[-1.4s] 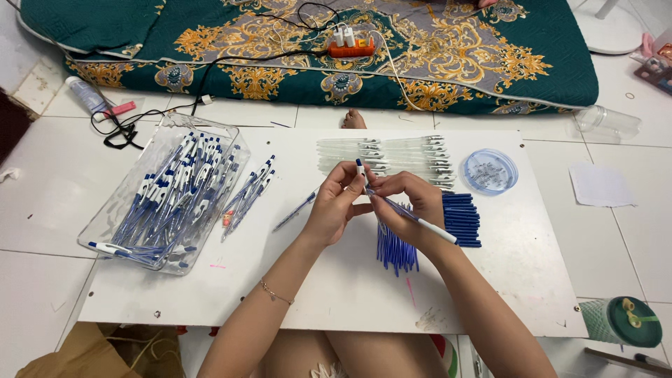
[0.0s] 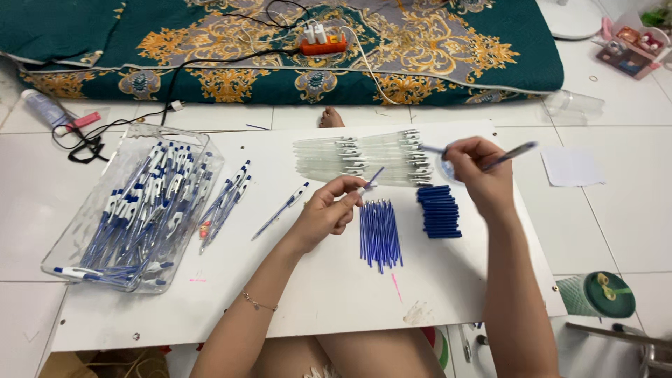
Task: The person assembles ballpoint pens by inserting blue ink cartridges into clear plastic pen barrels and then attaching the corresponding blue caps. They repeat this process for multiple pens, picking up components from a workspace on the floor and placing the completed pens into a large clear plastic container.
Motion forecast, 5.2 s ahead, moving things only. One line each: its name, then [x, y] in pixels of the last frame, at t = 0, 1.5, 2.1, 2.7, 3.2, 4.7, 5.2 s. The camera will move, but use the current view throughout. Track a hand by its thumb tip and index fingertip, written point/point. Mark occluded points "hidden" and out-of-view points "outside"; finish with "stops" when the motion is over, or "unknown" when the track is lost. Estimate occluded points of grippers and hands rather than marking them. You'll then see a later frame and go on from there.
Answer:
blue and white ballpoint pen: [498, 161] [493, 174] [459, 173] [452, 166] [403, 153] [391, 219] [417, 182]
clear pen barrel with white clip: [357, 193] [466, 147] [445, 152] [449, 150] [396, 147] hidden hidden
clear pen barrel with white clip: [280, 211] [280, 211] [280, 211] [280, 211] [282, 211] [351, 189] [357, 190]
blue ink cartridge: [370, 182] [388, 199] [394, 199] [378, 226] hidden hidden hidden
dark blue pen plunger: [434, 150] [436, 188] hidden hidden hidden hidden hidden
dark blue pen plunger: [306, 185] [306, 185] [306, 185] [306, 185] [305, 186] [353, 157] [362, 160]
left hand: [355, 194]/[364, 184] [376, 212]/[386, 211] [383, 218]/[387, 216] [375, 251]/[377, 239] [293, 212]/[286, 204] [357, 193]/[360, 190] [356, 198]/[360, 197]
right hand: [447, 152]/[449, 149] [471, 145]/[462, 142] [418, 162]/[415, 167] [452, 157]/[452, 148] [402, 155]/[400, 149] [354, 195]/[353, 197] [399, 159]/[380, 163]

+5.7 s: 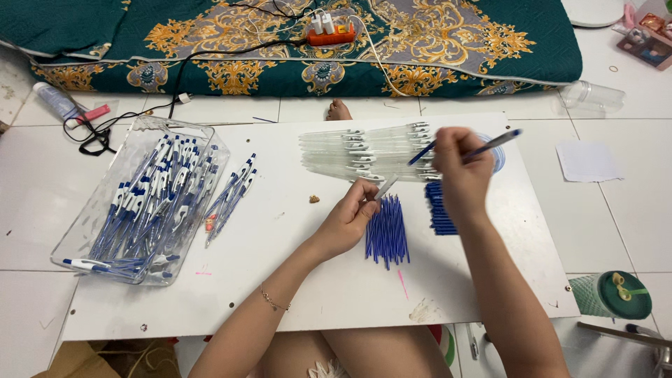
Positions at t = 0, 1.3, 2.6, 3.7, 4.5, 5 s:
blue and white ballpoint pen: [481, 150] [477, 186] [524, 165] [466, 138] [352, 165] [364, 171]
clear pen barrel with white clip: [376, 195] [393, 202] [497, 144] [471, 132] [338, 173] [333, 181]
blue ink cartridge: hidden [393, 202] [394, 198] [380, 219] hidden hidden
dark blue pen plunger: [423, 153] [448, 184] [445, 182] hidden hidden hidden
left hand: [372, 200]/[379, 197] [371, 190]/[375, 190] [386, 210]/[398, 216] [393, 239]/[379, 220] [255, 190]/[246, 176] [252, 184]/[245, 176]
right hand: [442, 130]/[436, 138] [462, 209]/[461, 199] [503, 135]/[482, 142] [477, 145]/[480, 122] [353, 176]/[349, 161] [364, 183]/[363, 168]

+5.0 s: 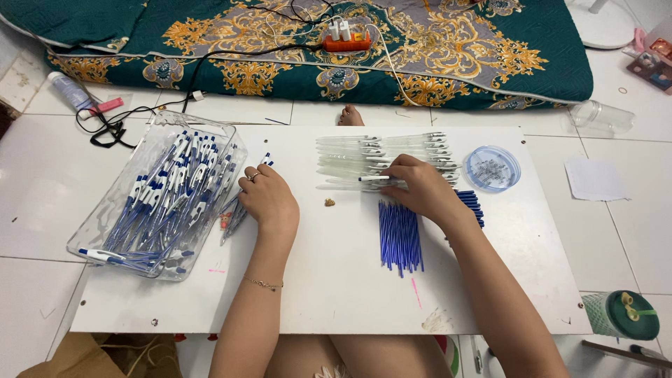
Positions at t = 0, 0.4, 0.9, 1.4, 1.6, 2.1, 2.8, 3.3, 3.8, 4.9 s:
blue and white ballpoint pen: [384, 178] [380, 184] [374, 184] [439, 177] [417, 196] [404, 217] [485, 158] [501, 198] [496, 208] [529, 157]
clear pen barrel with white clip: [242, 210] [247, 207] [310, 198] [355, 185] [364, 194] [363, 191] [368, 203] [361, 214] [368, 213] [491, 154]
clear pen barrel with white clip: hidden [257, 192] [269, 202] stops
blue ink cartridge: hidden hidden hidden hidden hidden hidden hidden [361, 216] [373, 219] [396, 199]
dark blue pen plunger: hidden hidden hidden [357, 153] [357, 158] [357, 157] [418, 173] [465, 195] stops
left hand: [269, 186]/[262, 177] [278, 184]/[269, 178] [335, 189]/[336, 183] [354, 169]/[364, 152] [357, 171]/[369, 156] [360, 173]/[366, 160] [381, 200]/[393, 185] [373, 194]/[390, 179] [366, 180]/[372, 172] [391, 204]/[403, 198]
right hand: [384, 190]/[383, 175] [379, 190]/[379, 181] [378, 191]/[376, 179] [443, 163]/[390, 171] [388, 182]/[377, 179] [370, 196]/[368, 196] [441, 151]/[436, 158] [486, 214]/[480, 205] [484, 230]/[477, 218] [512, 139]/[485, 151]

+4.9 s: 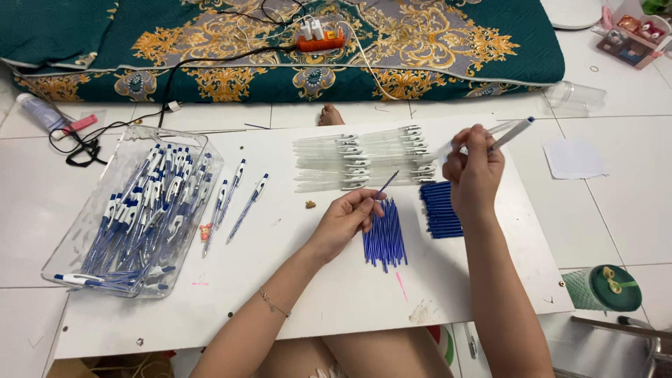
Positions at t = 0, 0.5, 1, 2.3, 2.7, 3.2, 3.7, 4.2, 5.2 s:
blue and white ballpoint pen: [498, 143] [470, 151] [461, 147] [435, 139] [390, 209] [368, 225] [424, 174] [505, 159] [475, 169]
clear pen barrel with white clip: [462, 143] [466, 164] [467, 158] hidden hidden hidden hidden hidden hidden
clear pen barrel with white clip: [247, 208] [247, 208] [247, 208] [299, 170] [343, 186] [345, 179] [356, 194] [356, 193] [367, 196]
blue ink cartridge: [376, 194] [375, 204] [376, 223] hidden hidden hidden hidden hidden hidden
dark blue pen plunger: [266, 176] [266, 176] [266, 176] hidden [338, 150] [346, 147] [376, 169] [435, 154] [437, 186]
left hand: [371, 200]/[383, 193] [375, 213]/[378, 210] [374, 237]/[376, 227] [301, 171]/[299, 162] [335, 178]/[350, 173] [339, 181]/[348, 176] [356, 191]/[367, 188] [351, 195]/[362, 189] [364, 201]/[371, 191]
right hand: [480, 127]/[456, 140] [441, 145]/[445, 153] [461, 157]/[458, 163] [416, 129]/[398, 137] [357, 189]/[348, 197] [351, 194]/[348, 194] [376, 163]/[375, 154] [451, 153]/[453, 151] [465, 189]/[454, 183]

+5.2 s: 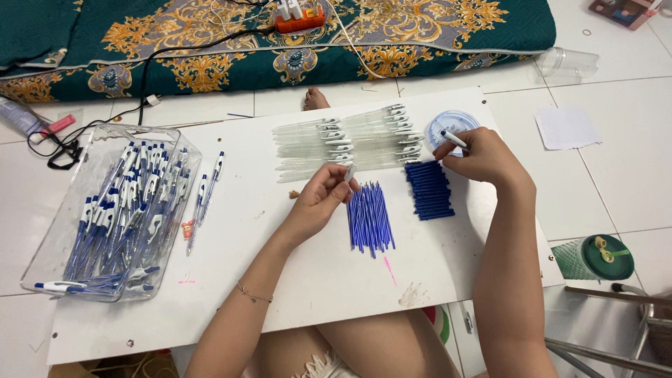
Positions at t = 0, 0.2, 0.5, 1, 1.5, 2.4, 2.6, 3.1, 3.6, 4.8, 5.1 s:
blue and white ballpoint pen: [460, 143] [448, 145] [393, 194] [495, 127] [468, 131] [469, 123] [458, 120] [368, 120] [370, 121] [367, 203] [412, 171]
clear pen barrel with white clip: [348, 178] [336, 192] [331, 174] [418, 133] [434, 156] [470, 159] [458, 149] [371, 126] [368, 127] hidden hidden
clear pen barrel with white clip: [212, 187] [212, 187] [212, 187] [212, 187] [212, 187] [212, 187] [212, 187] [212, 187] [201, 189] [264, 149] [313, 160]
blue ink cartridge: hidden [337, 200] [331, 174] [361, 170] [359, 164] [370, 210] [369, 212] hidden hidden hidden hidden
dark blue pen plunger: hidden hidden hidden hidden hidden hidden hidden [215, 156] [206, 157] [269, 121] [308, 125]
left hand: [346, 184]/[352, 173] [336, 178]/[332, 145] [299, 158]/[295, 154] [340, 178]/[355, 183] [341, 179]/[353, 183] [363, 233]/[368, 217] [378, 233]/[374, 212] [251, 182]/[242, 169] [211, 188]/[201, 177] [256, 158]/[258, 150] [309, 163]/[322, 152]
right hand: [451, 164]/[439, 158] [435, 155]/[423, 149] [362, 212]/[337, 171] [457, 104]/[440, 108] [441, 105]/[426, 117] [455, 135]/[465, 148] [450, 120]/[453, 143] [375, 118]/[367, 109] [367, 129]/[366, 120] [368, 204]/[349, 205] [412, 171]/[367, 168]

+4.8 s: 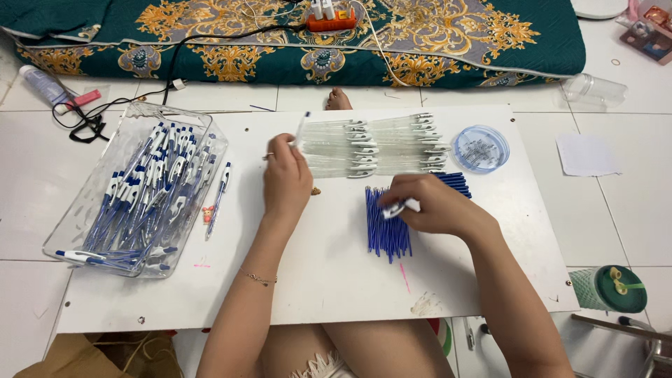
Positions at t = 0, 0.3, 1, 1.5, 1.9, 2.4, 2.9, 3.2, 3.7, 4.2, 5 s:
blue and white ballpoint pen: [399, 208] [455, 180] [422, 209] [458, 156] [508, 134] [492, 160] [485, 169] [464, 171] [504, 145] [472, 152] [422, 152]
clear pen barrel with white clip: [298, 142] [348, 159] [372, 174] [376, 189] [368, 180] [372, 195] [391, 174] [393, 169] [480, 141] [468, 149] [420, 149]
blue ink cartridge: hidden hidden hidden hidden hidden [373, 200] [393, 173] [387, 172] [402, 190] [404, 191] [384, 216]
dark blue pen plunger: [308, 114] [350, 122] [380, 141] [411, 172] [482, 126] [452, 176] [452, 175] [452, 175] [451, 174] hidden hidden
left hand: [290, 151]/[292, 142] [345, 161]/[358, 151] [372, 179]/[381, 173] [376, 189]/[395, 181] [373, 180]/[390, 161] [365, 173]/[366, 158] [370, 180]/[374, 171] [371, 181]/[377, 172] [389, 200]/[404, 197] [391, 206]/[398, 197] [384, 220]/[382, 215]
right hand: [399, 209]/[380, 208] [459, 180]/[407, 173] [397, 195]/[388, 192] [411, 153]/[417, 169] [490, 132]/[493, 131] [474, 186]/[471, 176] [466, 197]/[462, 186] [436, 189]/[439, 188] [476, 127]/[458, 142] [439, 149]/[438, 159] [414, 158]/[414, 139]

